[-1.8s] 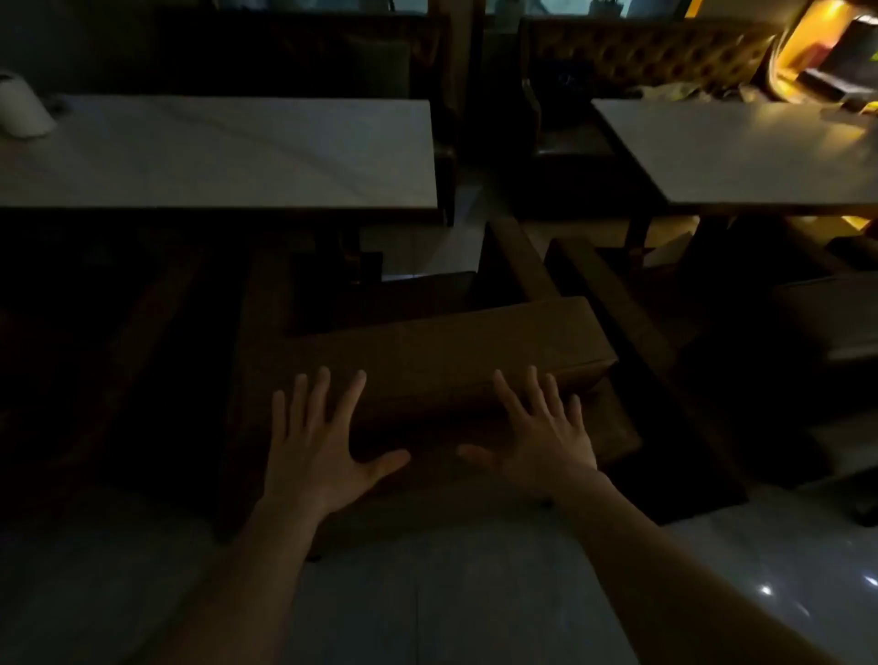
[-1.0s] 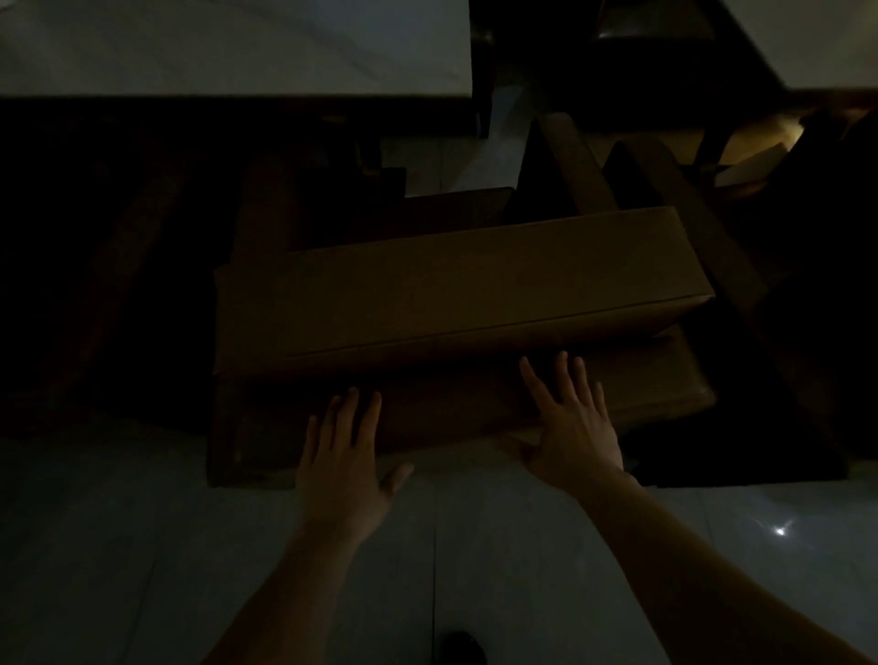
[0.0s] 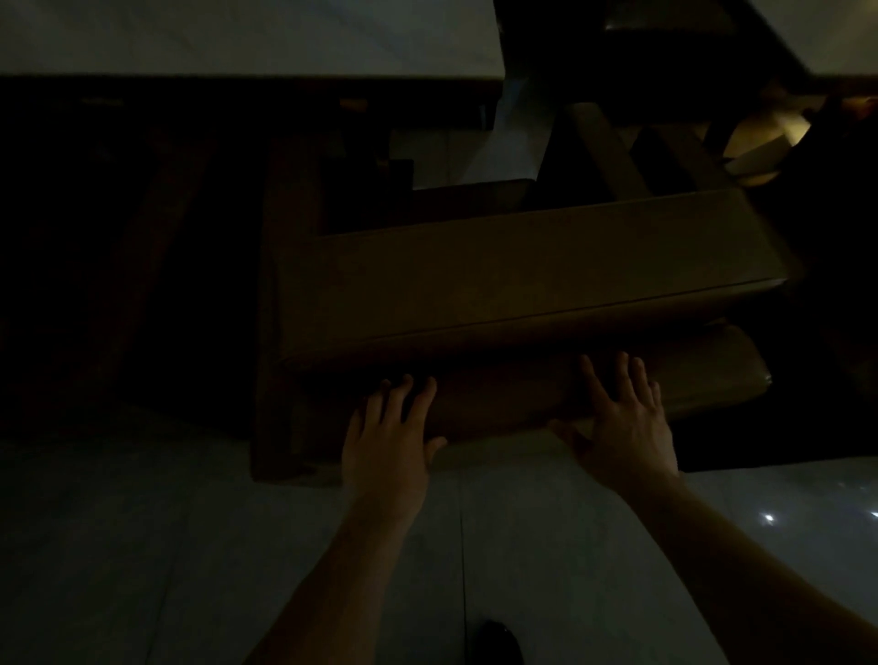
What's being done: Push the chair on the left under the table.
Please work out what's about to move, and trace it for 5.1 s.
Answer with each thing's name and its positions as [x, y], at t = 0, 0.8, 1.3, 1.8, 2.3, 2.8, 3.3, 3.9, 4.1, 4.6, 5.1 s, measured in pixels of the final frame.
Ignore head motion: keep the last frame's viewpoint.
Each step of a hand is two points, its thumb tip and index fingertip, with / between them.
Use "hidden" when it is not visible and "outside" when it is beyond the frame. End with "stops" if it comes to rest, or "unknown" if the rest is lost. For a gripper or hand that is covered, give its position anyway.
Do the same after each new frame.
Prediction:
brown leather armchair: [519, 285] [458, 335] [462, 352] [462, 298] [469, 279] [456, 276] [701, 268] stops
left hand: [444, 438]/[425, 381] [349, 514]/[333, 451] [329, 519]/[323, 459] [324, 448]/[313, 390] [324, 418]/[316, 364] [322, 428]/[308, 365] [424, 464]/[405, 366] outside outside outside outside
right hand: [552, 416]/[590, 353] [464, 510]/[519, 439] [451, 516]/[503, 449] [426, 447]/[481, 388] [422, 420]/[475, 362] [444, 442]/[477, 368] [559, 504]/[612, 402] outside outside outside outside

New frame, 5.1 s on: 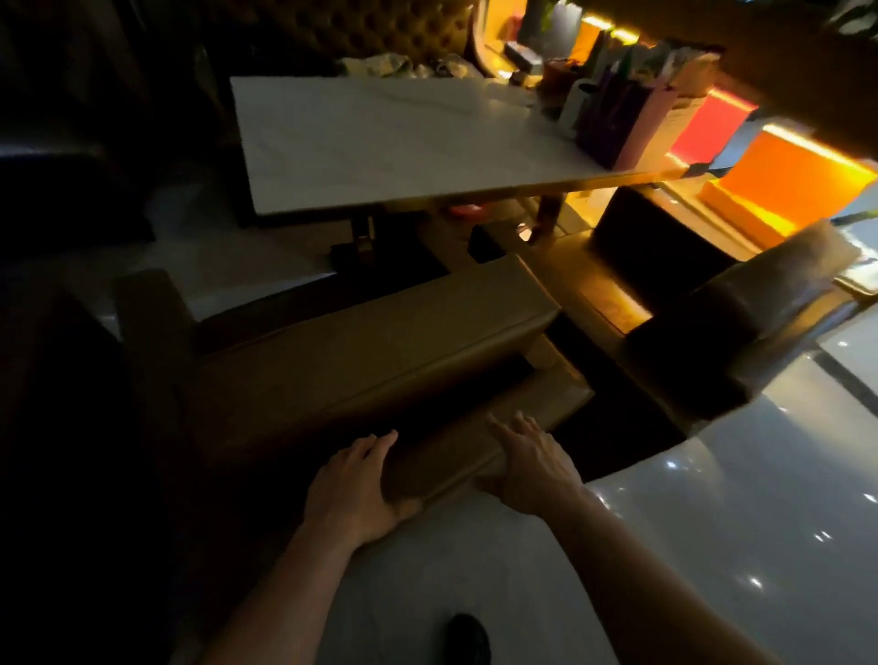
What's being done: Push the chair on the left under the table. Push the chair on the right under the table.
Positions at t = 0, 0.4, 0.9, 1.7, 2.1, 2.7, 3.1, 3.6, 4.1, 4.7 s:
brown leather armchair: [377, 359] [382, 357] [386, 361] [376, 389] [359, 352] [358, 349] [442, 350] stops
left hand: [427, 502]/[395, 425] [437, 494]/[390, 433] [426, 513]/[384, 451] [390, 573]/[357, 497] [367, 504]/[339, 440] [366, 511]/[334, 454] [478, 462]/[441, 398] [798, 413]/[750, 344] outside/[865, 333] [835, 347]/[805, 313]
right hand: [472, 482]/[489, 408] [478, 468]/[455, 395] [475, 489]/[461, 418] [455, 552]/[439, 465] [431, 489]/[420, 411] [438, 489]/[437, 420] [546, 451]/[547, 376] [860, 413]/[864, 351] outside [846, 335]/[835, 300]

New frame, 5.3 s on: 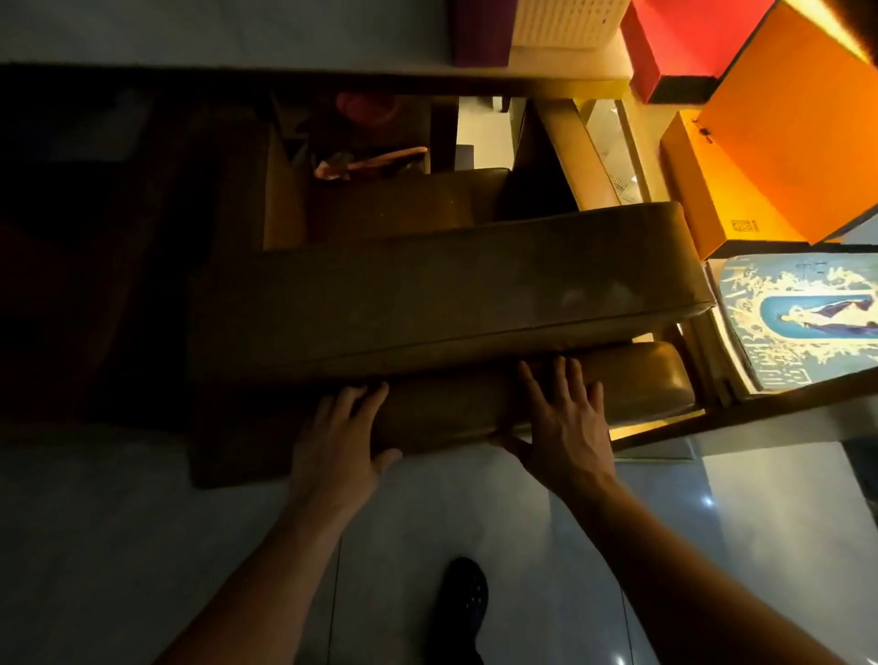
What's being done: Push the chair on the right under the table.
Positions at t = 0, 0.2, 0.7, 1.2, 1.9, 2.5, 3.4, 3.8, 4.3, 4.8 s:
brown leather armchair: [453, 295] [453, 297] [434, 360] [427, 380] [438, 263] [436, 236] [440, 253] [436, 266] [470, 272] [470, 272]
left hand: [405, 445]/[383, 379] [402, 450]/[382, 385] [337, 550]/[329, 475] [315, 572]/[313, 494] [348, 410]/[342, 350] [352, 392]/[343, 334] [356, 393]/[349, 333] [368, 401]/[349, 338] [275, 432]/[250, 333] outside
right hand: [490, 438]/[525, 361] [490, 444]/[526, 368] [436, 561]/[494, 491] [406, 581]/[470, 498] [435, 419]/[480, 351] [437, 401]/[481, 335] [440, 398]/[482, 333] [449, 402]/[486, 334] [377, 427]/[421, 344] [88, 500]/[146, 369]

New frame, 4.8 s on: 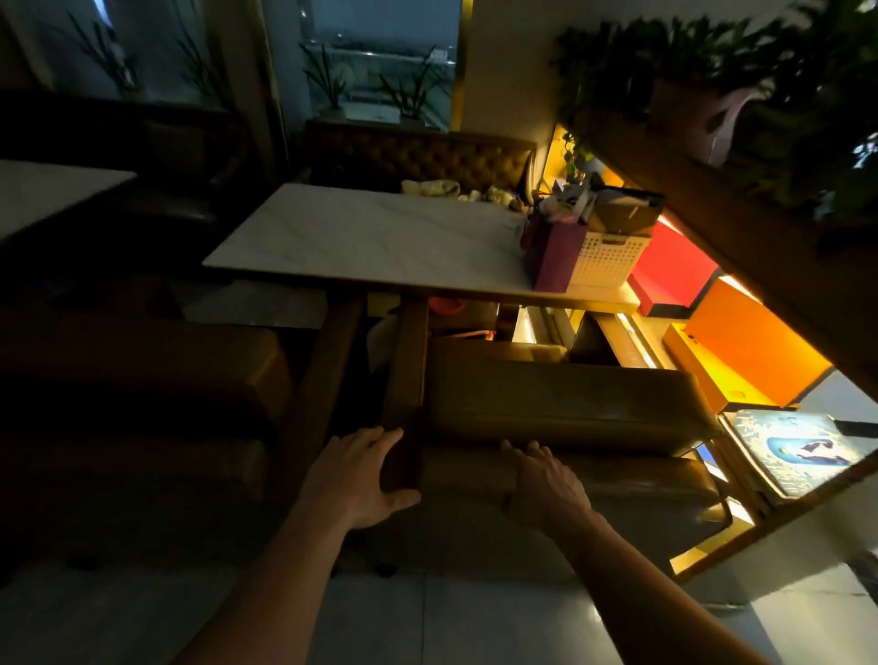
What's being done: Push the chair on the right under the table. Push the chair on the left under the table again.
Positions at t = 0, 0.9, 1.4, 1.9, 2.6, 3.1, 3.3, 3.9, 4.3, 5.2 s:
brown leather armchair: [144, 377] [144, 377] [144, 377] [182, 361] [182, 361] [178, 353] [176, 352] [171, 361] [164, 364] outside
left hand: [422, 491]/[401, 421] [56, 465]/[44, 421] [14, 456]/[23, 411] [0, 462]/[24, 418] [10, 450]/[33, 410] [15, 444]/[37, 403] [13, 444]/[32, 404] [7, 453]/[31, 411] [6, 448]/[27, 406] outside
right hand: [491, 499]/[505, 436] [167, 476]/[187, 428] [153, 464]/[193, 419] [125, 467]/[190, 427] [134, 461]/[189, 419] [136, 454]/[190, 413] [135, 454]/[190, 415] [131, 462]/[186, 421] [137, 461]/[185, 416] outside

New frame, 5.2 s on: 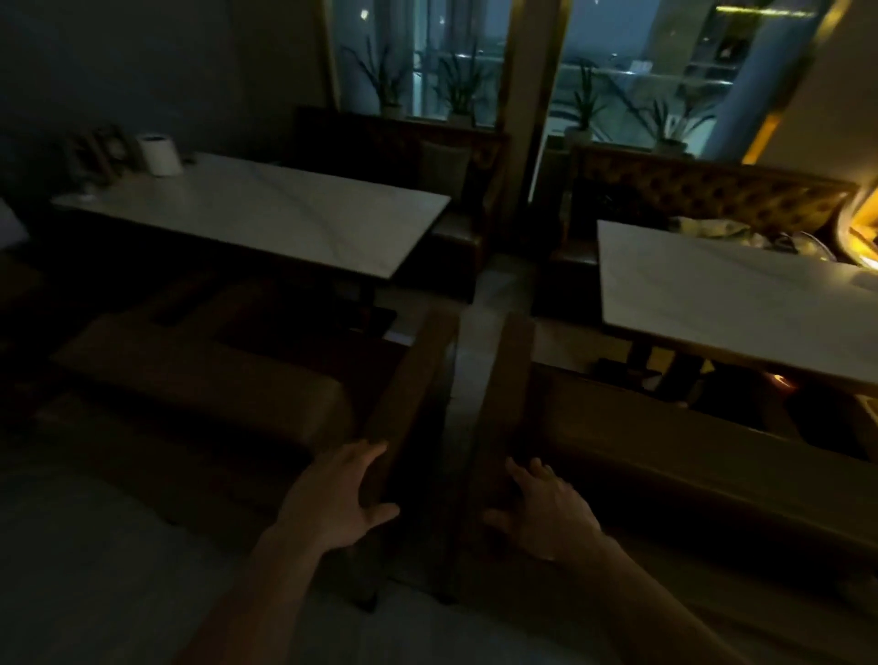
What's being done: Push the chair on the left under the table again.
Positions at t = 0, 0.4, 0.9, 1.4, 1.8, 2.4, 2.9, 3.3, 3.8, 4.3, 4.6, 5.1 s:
brown leather armchair: [226, 391] [226, 391] [226, 391] [226, 391] [213, 383] [207, 383] [202, 382] [207, 382] [224, 355] [216, 358] [206, 362] [203, 356]
left hand: [400, 503]/[385, 434] [202, 490]/[185, 424] [32, 454]/[43, 407] [88, 431]/[113, 394] [107, 441]/[131, 402] [105, 444]/[128, 410] [84, 437]/[112, 412] [91, 458]/[121, 417] [136, 402]/[151, 369] [132, 405]/[146, 374] [122, 413]/[137, 381] [128, 406]/[142, 375]
right hand: [484, 511]/[509, 453] [260, 499]/[288, 440] [140, 470]/[184, 426] [177, 463]/[237, 432] [173, 472]/[233, 437] [170, 482]/[226, 447] [128, 458]/[176, 425] [135, 449]/[186, 419] [180, 427]/[215, 394] [171, 430]/[213, 405] [161, 438]/[208, 412] [163, 432]/[209, 406]

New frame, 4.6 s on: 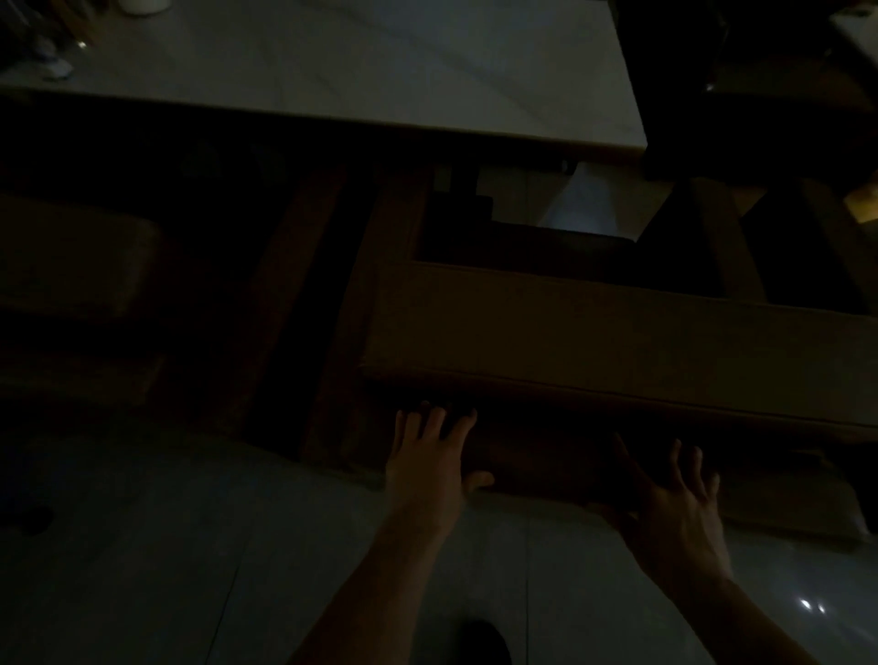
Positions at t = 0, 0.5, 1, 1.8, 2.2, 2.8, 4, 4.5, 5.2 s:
brown leather armchair: [830, 261] [830, 261] [830, 261] [830, 261] [830, 261] [830, 261] [830, 261] outside outside
left hand: [496, 466]/[473, 402] [489, 450]/[469, 388] [490, 451]/[468, 388] [526, 527]/[493, 435] outside/[625, 488] outside outside outside outside
right hand: [593, 497]/[620, 433] [587, 485]/[613, 422] [594, 483]/[616, 420] [597, 531]/[610, 452] outside/[788, 536] outside outside outside outside

